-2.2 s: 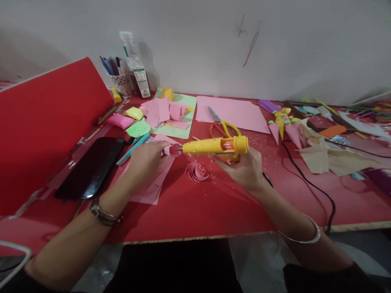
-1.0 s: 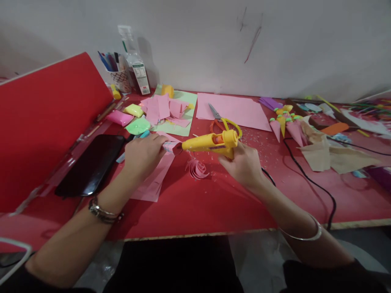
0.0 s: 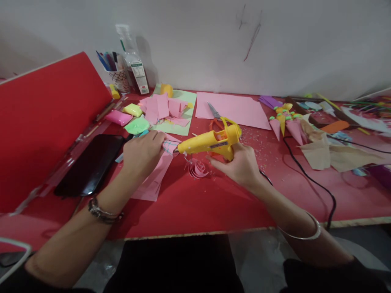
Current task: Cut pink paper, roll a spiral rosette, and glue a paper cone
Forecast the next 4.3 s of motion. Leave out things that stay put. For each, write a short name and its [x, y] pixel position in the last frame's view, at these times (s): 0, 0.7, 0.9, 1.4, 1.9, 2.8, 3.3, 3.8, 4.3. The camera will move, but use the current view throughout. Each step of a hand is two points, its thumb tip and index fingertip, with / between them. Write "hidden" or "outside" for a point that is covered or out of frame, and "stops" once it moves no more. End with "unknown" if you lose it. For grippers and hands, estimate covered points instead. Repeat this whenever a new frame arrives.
pink paper cone with blue grid lines: [170, 146] [168, 146] [167, 146] [169, 145] [178, 143] [175, 146] [174, 144] [169, 139] [170, 140]
left hand: [160, 143]/[162, 141] [162, 143]/[163, 139] [160, 142]/[163, 139] [160, 143]/[164, 141] [172, 149]/[174, 147] [170, 149]/[172, 147] [172, 148]/[171, 149] [162, 140]/[165, 134] [162, 140]/[166, 133]
right hand: [210, 156]/[214, 143] [217, 156]/[211, 146] [219, 156]/[213, 146] [224, 152]/[220, 142] [220, 148]/[226, 142] [218, 148]/[226, 140] [227, 151]/[222, 143] [226, 152]/[222, 141] [213, 154]/[218, 141]

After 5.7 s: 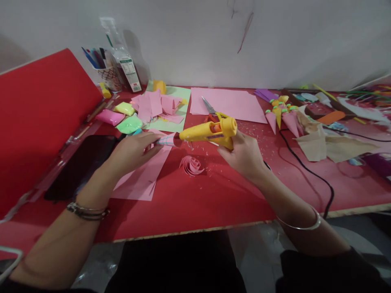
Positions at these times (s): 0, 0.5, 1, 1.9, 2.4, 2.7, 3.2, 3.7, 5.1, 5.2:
left hand: [160, 144]/[163, 139] [161, 146]/[164, 143] [163, 147]/[167, 143] [158, 143]/[161, 143] [159, 144]/[159, 141] [160, 146]/[164, 142] [160, 144]/[162, 141] [158, 143]/[160, 139] stops
right hand: [223, 145]/[217, 132] [212, 144]/[220, 130] [217, 146]/[218, 134] [219, 149]/[217, 140] [213, 148]/[215, 134] [211, 148]/[217, 133] [214, 148]/[217, 136] [218, 149]/[217, 142] [216, 146]/[220, 133] [217, 147]/[219, 136]

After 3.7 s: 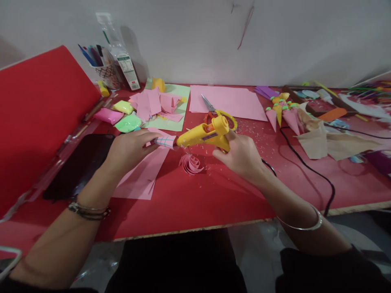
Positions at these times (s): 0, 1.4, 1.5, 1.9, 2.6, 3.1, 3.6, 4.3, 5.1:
yellow hot glue gun: [206, 133] [212, 129] [211, 130] [210, 130] [211, 127] [210, 129] [223, 115] [213, 130] [211, 130]
left hand: [156, 142]/[159, 138] [162, 141]/[155, 142] [160, 141]/[156, 140] [160, 141]/[156, 141] [162, 141]/[160, 138] [157, 139]/[157, 134] [156, 139]/[155, 141] [162, 143]/[158, 147] [156, 142]/[158, 138]
right hand: [217, 148]/[217, 140] [215, 144]/[220, 132] [217, 145]/[219, 134] [219, 147]/[215, 137] [221, 145]/[219, 129] [217, 147]/[215, 137] [215, 140]/[223, 133] [208, 149]/[214, 133] [218, 148]/[214, 133]

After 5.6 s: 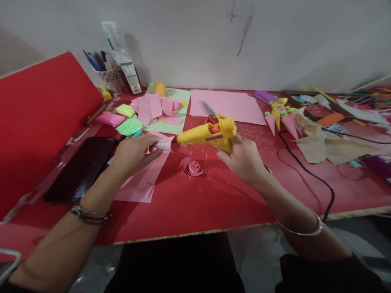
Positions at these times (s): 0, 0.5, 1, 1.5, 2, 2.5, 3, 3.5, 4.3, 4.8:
yellow hot glue gun: [211, 133] [217, 129] [244, 108] [280, 130] [275, 131] stops
pink paper cone with blue grid lines: [164, 144] [164, 144] [154, 152] [159, 156] [160, 150] [164, 151] [165, 151] [165, 151] [166, 151] [169, 149]
pink paper spiral rosette: [192, 168] [192, 168] [192, 168] [192, 168] [192, 168] [192, 168] [192, 169] [191, 168] [193, 164] [194, 145]
left hand: [159, 146]/[157, 147] [160, 148]/[153, 152] [159, 147]/[166, 145] [165, 153]/[168, 157] [167, 150]/[154, 165] [160, 152]/[160, 162] [158, 153]/[159, 163] [161, 153]/[160, 164] [161, 155]/[160, 163] [166, 152]/[160, 160]
right hand: [221, 148]/[217, 135] [223, 144]/[220, 132] [240, 127]/[243, 122] [271, 145]/[270, 143] unknown

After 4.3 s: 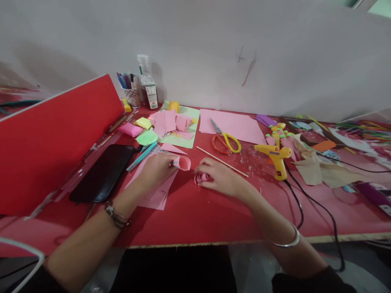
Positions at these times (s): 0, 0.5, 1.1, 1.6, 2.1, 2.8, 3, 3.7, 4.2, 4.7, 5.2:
pink paper cone with blue grid lines: [180, 163] [182, 161] [190, 167] [191, 168] [191, 167] [192, 169] [192, 170] [191, 173] [189, 173] [201, 168] [201, 167]
pink paper spiral rosette: [203, 177] [209, 160] [205, 162] [204, 164] [205, 166] [206, 169] [205, 169] [202, 172] [191, 170] [198, 167] [189, 161]
left hand: [175, 166]/[173, 173] [179, 164]/[172, 170] [186, 172]/[178, 176] [187, 174]/[185, 173] [187, 173]/[183, 173] [186, 173]/[185, 173] [186, 174]/[184, 173] [188, 177]/[184, 175] [198, 182]/[199, 183] [197, 179]/[198, 153] [192, 165]/[193, 157]
right hand: [201, 182]/[196, 180] [203, 165]/[202, 159] [200, 163]/[199, 158] [200, 164]/[197, 164] [198, 171]/[196, 164] [199, 171]/[198, 170] [199, 172]/[197, 169] [196, 179]/[194, 164] [185, 184]/[185, 171] [198, 171]/[196, 164] [197, 173]/[192, 167]

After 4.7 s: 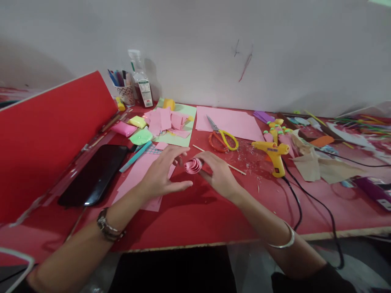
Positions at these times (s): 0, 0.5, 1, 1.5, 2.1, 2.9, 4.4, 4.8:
pink paper cone with blue grid lines: [197, 167] [197, 166] [196, 166] [195, 163] [190, 170] [179, 175] [184, 172] [184, 171]
pink paper spiral rosette: [193, 166] [184, 160] [183, 160] [183, 159] [182, 153] [179, 175] [198, 171] [196, 169]
left hand: [192, 179]/[192, 152] [186, 165]/[188, 156] [186, 165]/[189, 154] [189, 168]/[187, 148] [189, 169]/[186, 169] [192, 176]/[185, 180] [193, 178]/[193, 172] [188, 174]/[191, 175]
right hand: [194, 170]/[192, 164] [193, 172]/[187, 166] [190, 173]/[190, 170] [192, 170]/[188, 162] [191, 173]/[183, 183] [190, 173]/[186, 166] [190, 178]/[188, 163] [202, 164]/[188, 163]

